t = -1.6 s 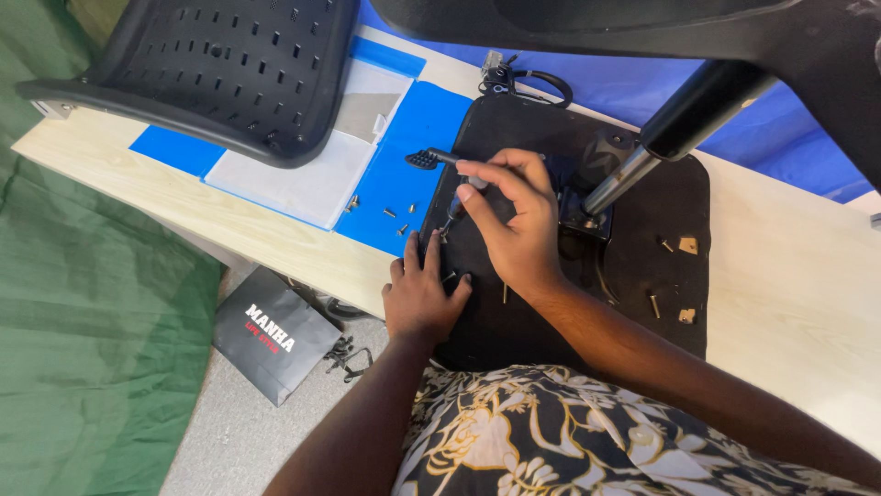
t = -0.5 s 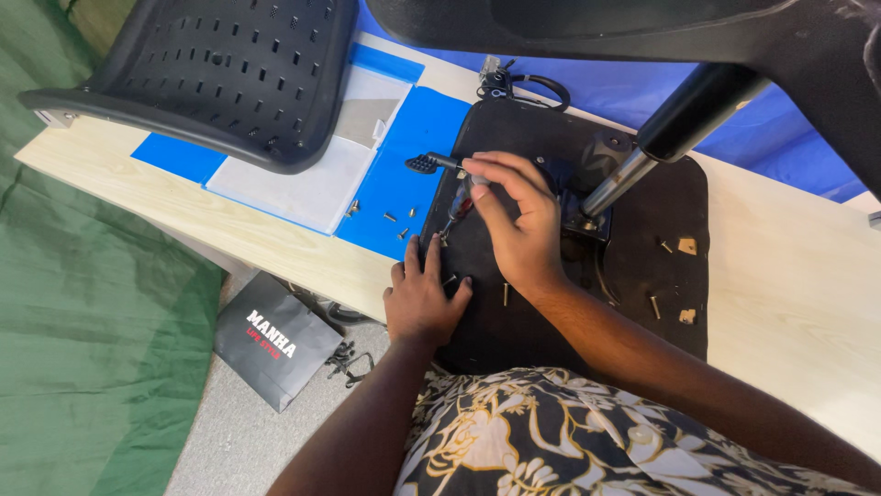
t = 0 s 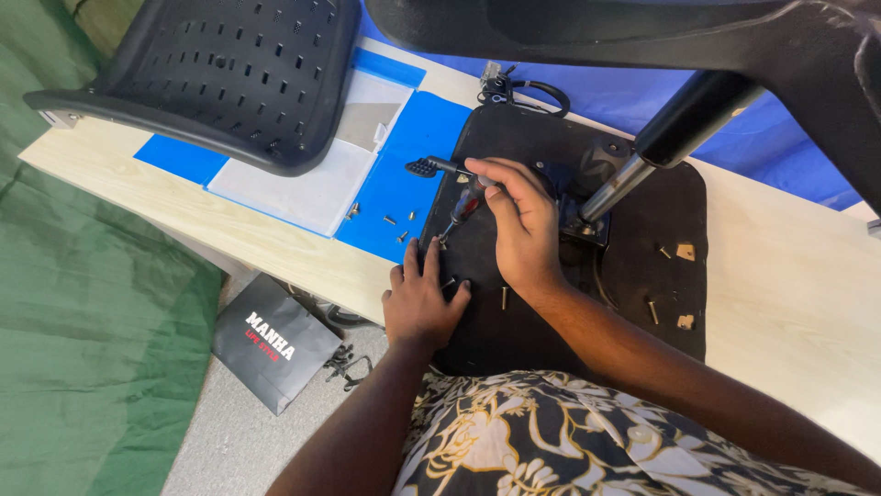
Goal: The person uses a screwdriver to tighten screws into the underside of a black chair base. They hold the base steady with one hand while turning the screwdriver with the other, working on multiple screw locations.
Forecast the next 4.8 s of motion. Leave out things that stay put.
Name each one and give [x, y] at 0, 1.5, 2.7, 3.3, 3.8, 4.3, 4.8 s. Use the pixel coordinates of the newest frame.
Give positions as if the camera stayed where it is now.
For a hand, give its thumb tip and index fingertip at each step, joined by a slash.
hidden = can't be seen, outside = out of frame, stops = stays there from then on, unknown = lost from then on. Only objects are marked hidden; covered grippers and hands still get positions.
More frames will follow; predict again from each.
right hand: [488, 187]/[469, 166] [468, 192]/[466, 169] [475, 189]/[476, 167] [475, 190]/[477, 163] [485, 186]/[479, 163] stops

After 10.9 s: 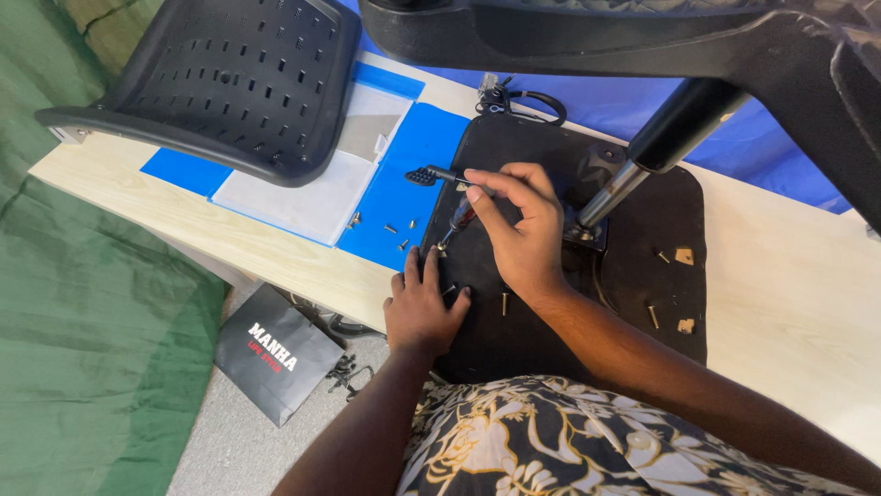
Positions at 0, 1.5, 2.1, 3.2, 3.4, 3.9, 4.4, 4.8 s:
right hand: [472, 193]/[470, 172] [487, 186]/[478, 161] [490, 185]/[478, 166] [476, 194]/[476, 164] [484, 188]/[471, 167] [487, 189]/[482, 155] [477, 194]/[479, 162] [468, 194]/[473, 169]

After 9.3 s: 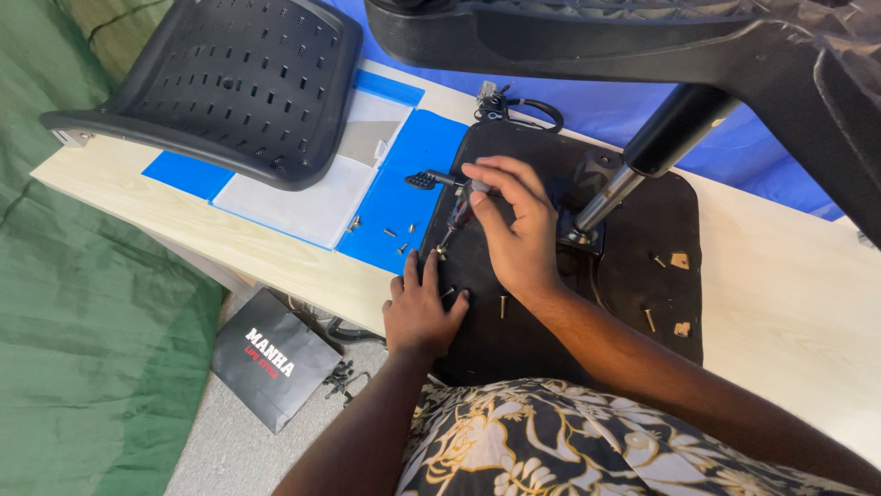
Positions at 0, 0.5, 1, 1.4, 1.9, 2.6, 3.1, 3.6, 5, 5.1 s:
red and black screwdriver: [461, 214] [463, 213] [462, 210] [459, 217] [455, 219] [458, 219] [458, 221] [460, 210] [524, 166] [521, 165]
left hand: [465, 297]/[429, 251] [466, 298]/[430, 252] [465, 298]/[429, 251] [466, 297]/[429, 251] [465, 298]/[428, 252] [466, 297]/[430, 251] [466, 298]/[430, 253] [466, 299]/[430, 253] [472, 246]/[460, 194] [470, 250]/[463, 198]
right hand: [476, 195]/[469, 170] [480, 194]/[467, 169] [477, 192]/[473, 158] [464, 199]/[465, 171] [459, 200]/[461, 176] [460, 201]/[463, 175] [461, 201]/[458, 174] [476, 192]/[464, 166] [539, 153]/[552, 122] [533, 157]/[543, 127]

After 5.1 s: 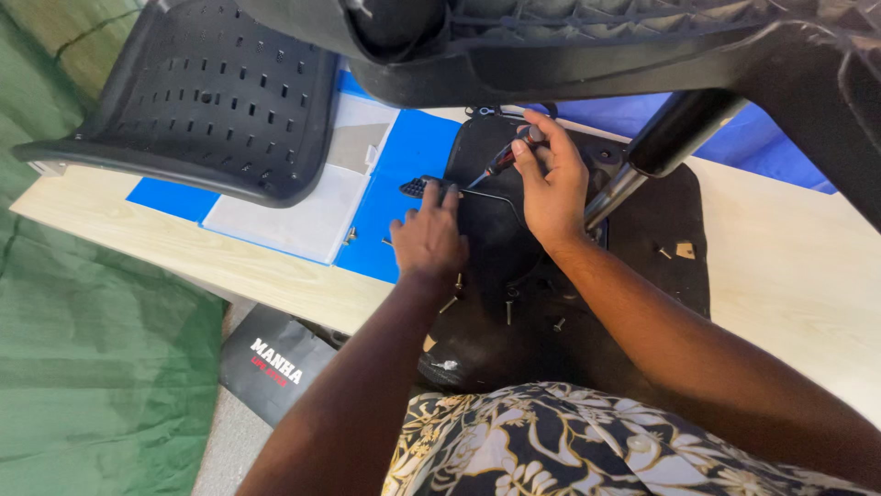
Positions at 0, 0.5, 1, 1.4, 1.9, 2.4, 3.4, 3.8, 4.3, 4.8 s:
left hand: [460, 245]/[450, 192] [447, 214]/[453, 175] [453, 233]/[451, 178] [465, 252]/[453, 181] [473, 254]/[453, 208] [479, 256]/[452, 218] stops
right hand: [517, 148]/[526, 116] [505, 151]/[510, 121] [501, 151]/[505, 131] [501, 146]/[505, 127] [500, 142]/[504, 140] [506, 139]/[515, 141] [509, 141]/[513, 138] stops

